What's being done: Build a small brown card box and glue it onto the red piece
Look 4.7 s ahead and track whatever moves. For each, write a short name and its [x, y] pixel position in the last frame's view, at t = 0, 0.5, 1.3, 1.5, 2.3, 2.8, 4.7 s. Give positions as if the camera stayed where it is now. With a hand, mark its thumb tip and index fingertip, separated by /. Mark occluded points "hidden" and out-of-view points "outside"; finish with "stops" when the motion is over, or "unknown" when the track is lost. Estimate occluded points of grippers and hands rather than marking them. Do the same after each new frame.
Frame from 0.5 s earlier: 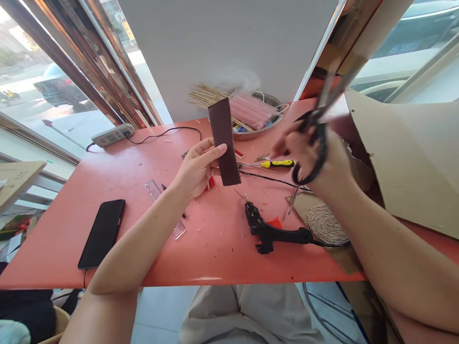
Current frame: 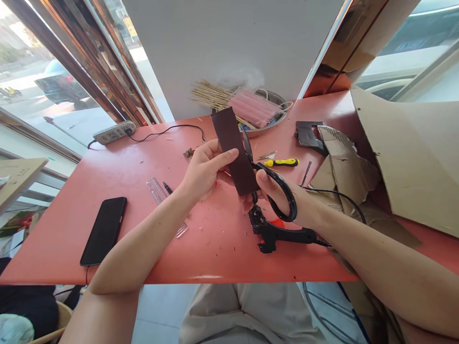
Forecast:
black scissors: [253, 165] [254, 169] [248, 176] [248, 178] [253, 177] [256, 175] hidden
brown card piece: [235, 152] [234, 155] [230, 163] [231, 164] [239, 173] [243, 178] [244, 190]
left hand: [254, 153]/[231, 156] [250, 157]/[230, 160] [242, 123]/[220, 165] [250, 127]/[219, 169] [261, 135]/[224, 176] [275, 143]/[229, 182] [255, 140]/[233, 174]
right hand: [244, 169]/[243, 195] [245, 166]/[245, 195] [248, 181]/[238, 210] [247, 178]/[241, 211] [249, 175]/[239, 208] [250, 176]/[255, 202] unknown

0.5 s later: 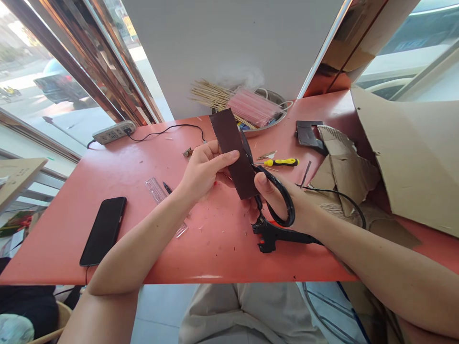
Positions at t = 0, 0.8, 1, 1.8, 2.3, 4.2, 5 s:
black scissors: [254, 168] [248, 176] [247, 177] [252, 177] [256, 175] hidden [260, 161]
brown card piece: [234, 155] [229, 162] [230, 164] [239, 173] [243, 177] [244, 190] [223, 177]
left hand: [250, 156]/[230, 159] [242, 122]/[220, 165] [250, 127]/[219, 169] [261, 134]/[224, 176] [275, 142]/[229, 182] [255, 139]/[233, 174] [267, 157]/[243, 166]
right hand: [245, 166]/[245, 195] [248, 180]/[238, 210] [247, 178]/[241, 211] [249, 175]/[239, 207] [250, 175]/[255, 202] unknown

